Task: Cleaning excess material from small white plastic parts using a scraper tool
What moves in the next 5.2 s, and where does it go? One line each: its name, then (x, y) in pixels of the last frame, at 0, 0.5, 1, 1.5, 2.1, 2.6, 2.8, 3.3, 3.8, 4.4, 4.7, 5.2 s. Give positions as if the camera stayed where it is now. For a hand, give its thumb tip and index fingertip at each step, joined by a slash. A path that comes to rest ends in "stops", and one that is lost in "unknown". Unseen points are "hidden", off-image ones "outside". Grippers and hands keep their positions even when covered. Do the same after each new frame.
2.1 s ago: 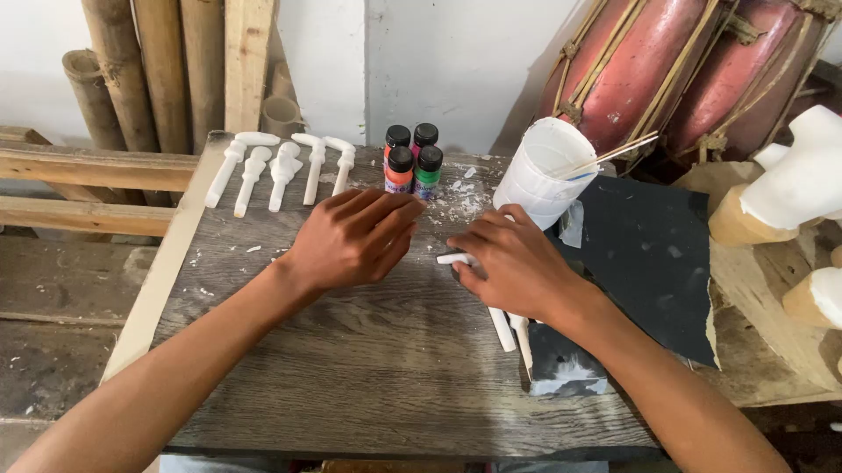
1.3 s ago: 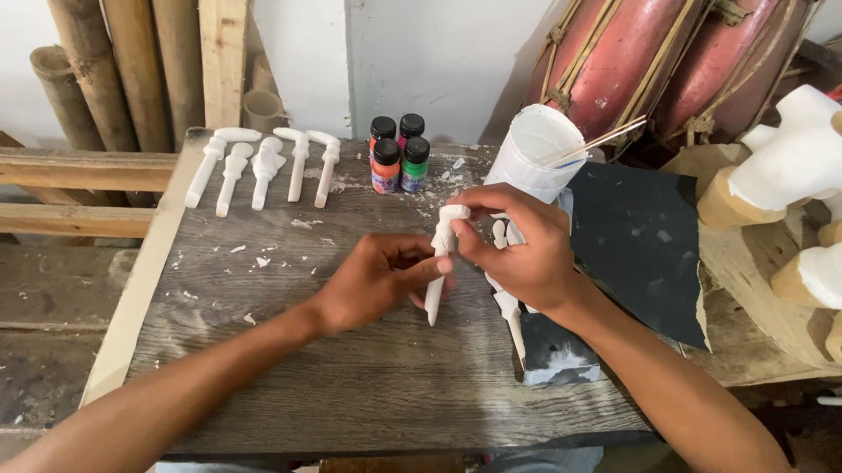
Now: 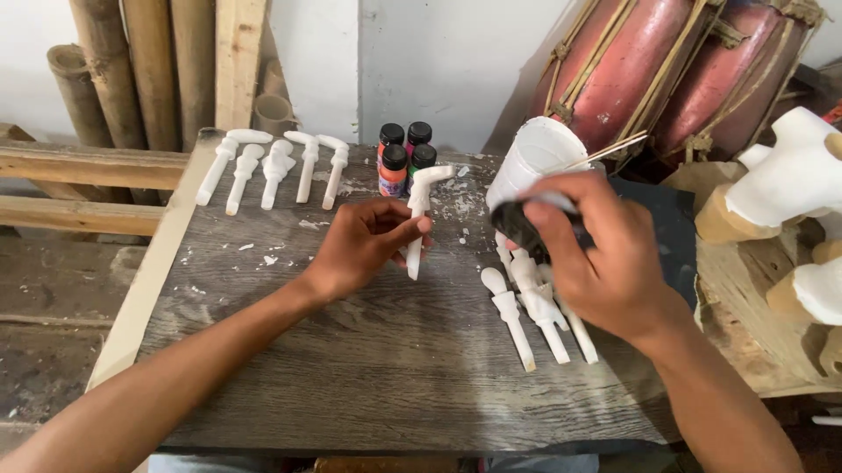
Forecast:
white L-shaped plastic part: (420, 208) (430, 173) (430, 192) (423, 194) (430, 204) (427, 196) (434, 198) (429, 201) (430, 199) (427, 200) (430, 200) (436, 211)
small folded black sandpaper piece: (524, 223) (502, 169) (487, 185) (468, 202) (487, 186) (482, 201) (481, 202) (461, 211) (469, 188) (470, 207) (479, 198) (466, 214)
left hand: (426, 223)/(425, 236) (447, 206)/(427, 191) (434, 226)/(420, 188) (425, 222)/(413, 198) (428, 226)/(424, 190) (416, 217)/(421, 193) (421, 218)/(432, 188) (418, 217)/(430, 188) (416, 222)/(423, 198) (411, 222)/(417, 202) (414, 217)/(424, 202) (422, 229)/(438, 209)
right hand: (538, 209)/(533, 195) (484, 169)/(481, 155) (469, 200)/(469, 161) (489, 185)/(477, 193) (482, 189)/(469, 169) (485, 188)/(472, 183) (465, 196)/(465, 187) (433, 231)/(440, 158) (468, 194)/(464, 177) (461, 191)/(459, 190) (468, 200)/(465, 194) (454, 204)/(463, 195)

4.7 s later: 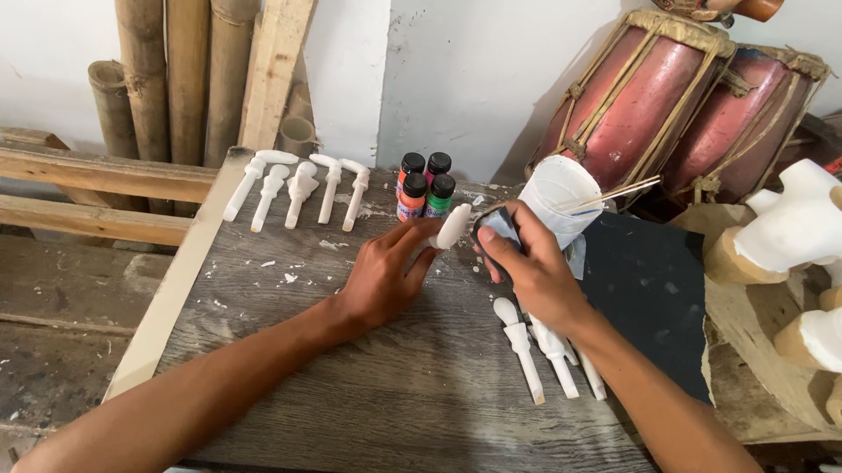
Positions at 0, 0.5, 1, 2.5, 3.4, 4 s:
white L-shaped plastic part: (450, 230) (456, 240) (456, 239) (468, 239) (458, 247) (461, 248)
small folded black sandpaper piece: (497, 231) (485, 246) (481, 251) (484, 265) (495, 239) (487, 263)
left hand: (434, 246)/(445, 231) (441, 257)/(458, 239) stops
right hand: (487, 232)/(484, 226) (474, 236)/(483, 227) (465, 245)/(483, 252) (448, 258)/(470, 261) (468, 230)/(491, 237) (455, 254)/(480, 257)

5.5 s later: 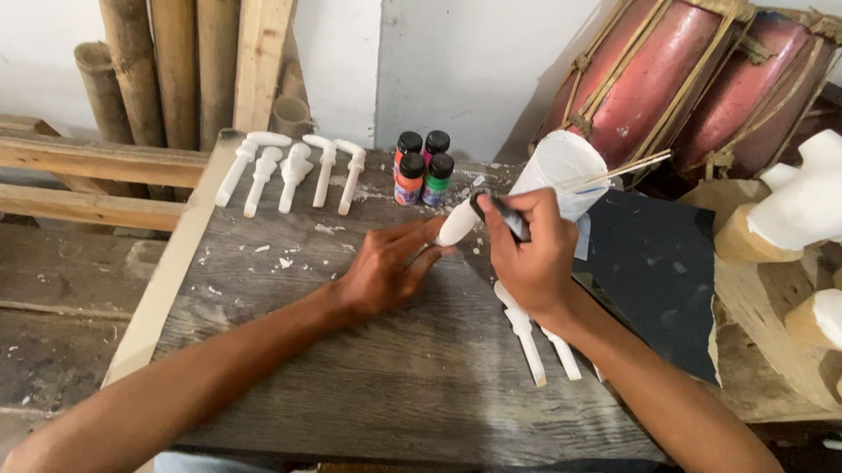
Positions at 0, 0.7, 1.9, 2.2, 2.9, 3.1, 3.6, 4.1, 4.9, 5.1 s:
white L-shaped plastic part: (455, 226) (459, 221) (459, 220) (460, 222) (454, 215) stops
small folded black sandpaper piece: (503, 215) (479, 250) (471, 256) (479, 252) (473, 252) (478, 242) (474, 251) stops
right hand: (489, 199)/(506, 212) (455, 242)/(470, 241) (449, 245)/(462, 239) (462, 242)/(472, 236) (454, 242)/(469, 244) (455, 233)/(474, 238) (449, 238)/(466, 243) (453, 236)/(467, 235) (453, 235)/(468, 230) (453, 238)/(468, 238)

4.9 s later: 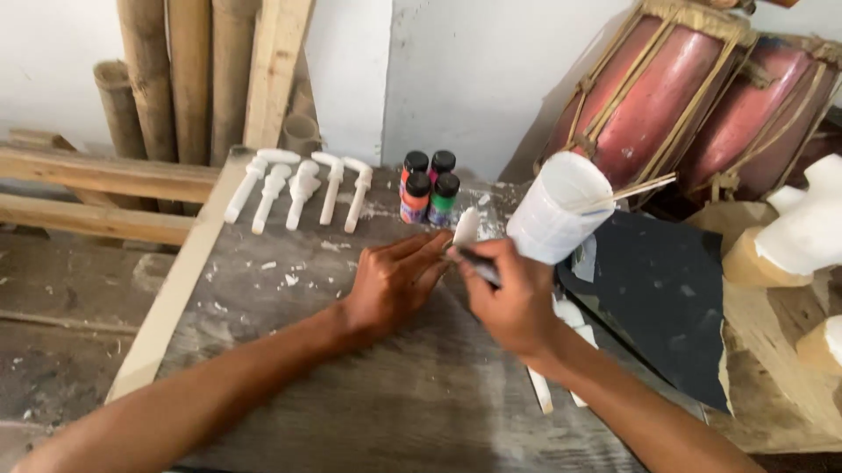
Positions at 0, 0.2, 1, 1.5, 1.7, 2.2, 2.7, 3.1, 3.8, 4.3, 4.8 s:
white L-shaped plastic part: (464, 229) (464, 232) (463, 234) (459, 240) (469, 243) (464, 262) (470, 245) (460, 248) (462, 239) stops
small folded black sandpaper piece: (479, 264) (476, 267) (486, 266) (495, 260) (482, 279) (496, 265) (480, 282) (504, 246) (476, 277) (476, 276) (491, 255)
left hand: (446, 258)/(453, 239) (444, 256)/(457, 237) (449, 265)/(456, 242) (453, 267)/(462, 243) (451, 270)/(461, 248) (451, 264)/(468, 250) (449, 263)/(465, 246) (448, 266)/(461, 244) (443, 262)/(457, 244) (440, 262)/(460, 244) (445, 261)/(461, 237)
right hand: (458, 255)/(473, 250) (458, 257)/(473, 257) (464, 256)/(475, 255) (477, 255)/(485, 247) (460, 262)/(469, 262) (473, 246)/(491, 259) (458, 271)/(469, 266) (484, 230)/(502, 237) (450, 266)/(455, 260) (455, 268)/(462, 264) (471, 245)/(485, 246)

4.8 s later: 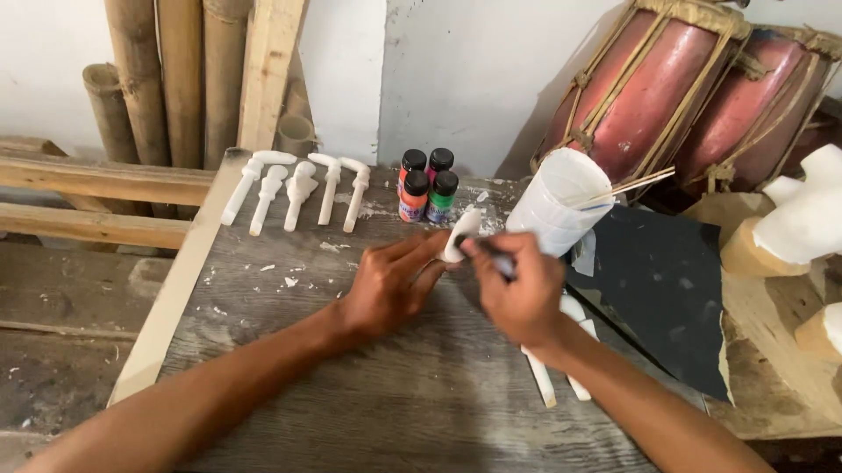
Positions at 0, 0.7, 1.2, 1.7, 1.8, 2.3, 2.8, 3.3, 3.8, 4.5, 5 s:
small folded black sandpaper piece: (492, 255) (475, 273) (468, 275) (476, 273) (497, 252) (495, 258) (493, 261) (494, 259) (486, 269) (510, 240) (513, 240)
right hand: (473, 245)/(487, 245) (452, 257)/(462, 257) (458, 265)/(465, 264) (459, 269)/(466, 262) (472, 240)/(489, 239) (471, 247)/(486, 242) (473, 254)/(483, 245) (470, 248)/(484, 244) (472, 256)/(476, 253) (516, 204)/(493, 228) (511, 245)/(486, 238)

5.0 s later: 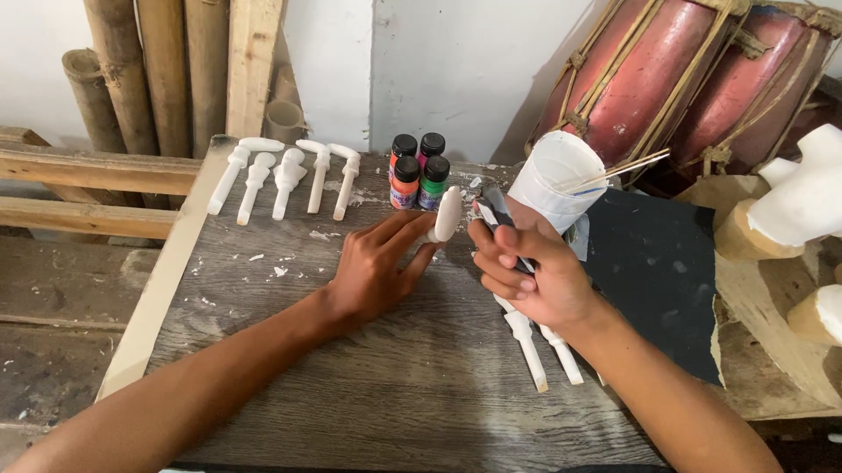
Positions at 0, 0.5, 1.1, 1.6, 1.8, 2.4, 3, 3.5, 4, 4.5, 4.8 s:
white L-shaped plastic part: (446, 217) (445, 216) (445, 221) (450, 230) (451, 231) (451, 233) (454, 221) (450, 235) stops
small folded black sandpaper piece: (501, 227) (495, 228) (483, 214) (491, 221) (495, 228) (496, 233) (479, 255) (496, 243) (497, 237) (495, 240) (488, 250)
right hand: (498, 233)/(473, 226) (501, 212)/(457, 203) (482, 214)/(478, 195) (477, 210)/(487, 204) (470, 215)/(483, 213) (472, 215)/(477, 215) (453, 239)/(458, 236) (465, 224)/(471, 223) (473, 221)/(482, 222) (467, 220)/(476, 220) (458, 231)/(461, 229)

